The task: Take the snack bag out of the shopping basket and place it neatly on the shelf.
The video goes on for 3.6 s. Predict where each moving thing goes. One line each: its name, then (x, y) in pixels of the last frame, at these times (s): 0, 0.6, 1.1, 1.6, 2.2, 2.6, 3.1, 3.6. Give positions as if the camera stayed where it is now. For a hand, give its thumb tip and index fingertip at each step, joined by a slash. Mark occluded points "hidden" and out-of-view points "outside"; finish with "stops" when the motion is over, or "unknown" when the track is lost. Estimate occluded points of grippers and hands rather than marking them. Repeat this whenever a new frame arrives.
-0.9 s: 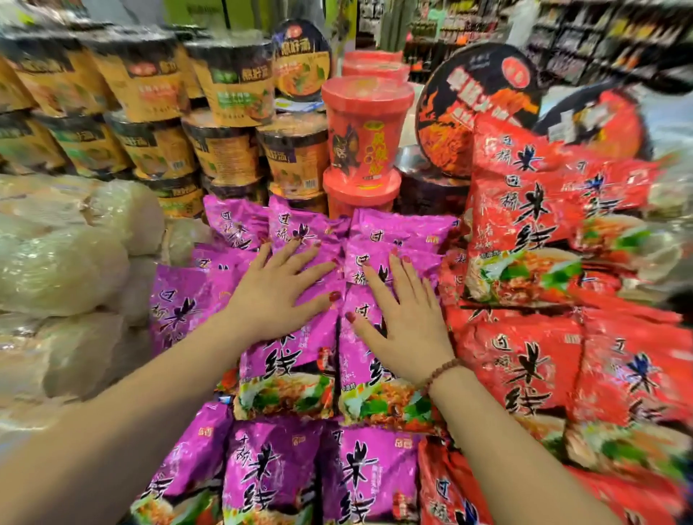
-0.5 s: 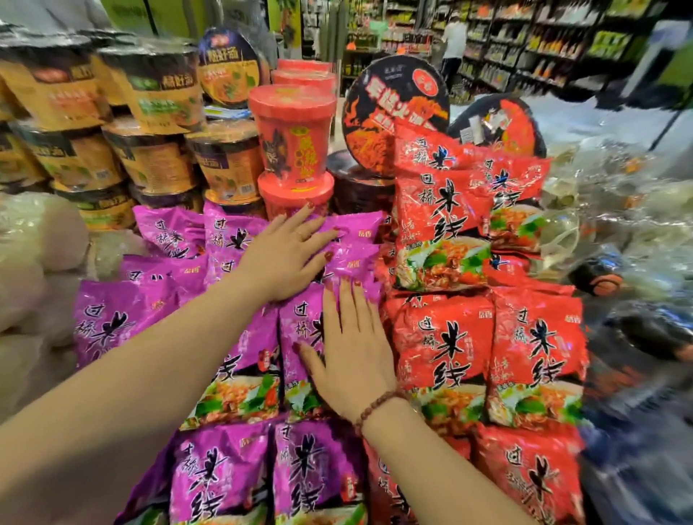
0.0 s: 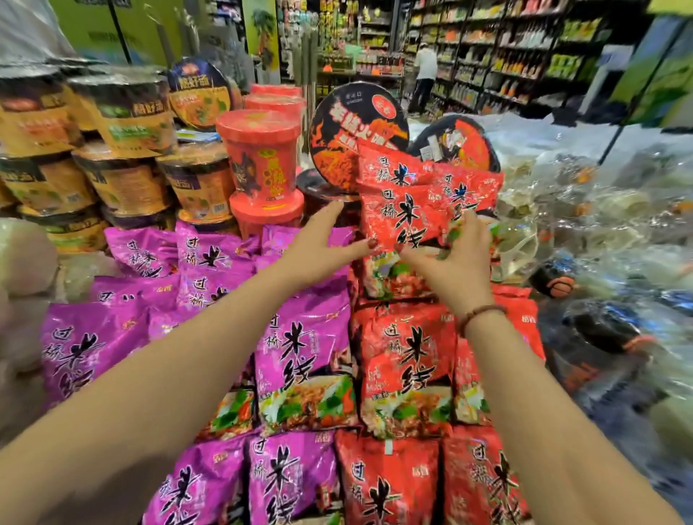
red rice noodle bag: (404, 240) (397, 231) stops
left hand: (364, 245)/(346, 203) (384, 247)/(360, 192) (384, 234)/(384, 205) (399, 248)/(396, 209) (419, 369)/(424, 333) (412, 394)/(412, 345) (406, 517)/(422, 473) outside/(404, 490)
right hand: (402, 266)/(423, 245) (397, 224)/(431, 212) (405, 216)/(420, 191) (461, 236)/(463, 197) (477, 343)/(473, 295) (458, 347)/(460, 303) (458, 494)/(469, 432) (459, 495)/(474, 432)

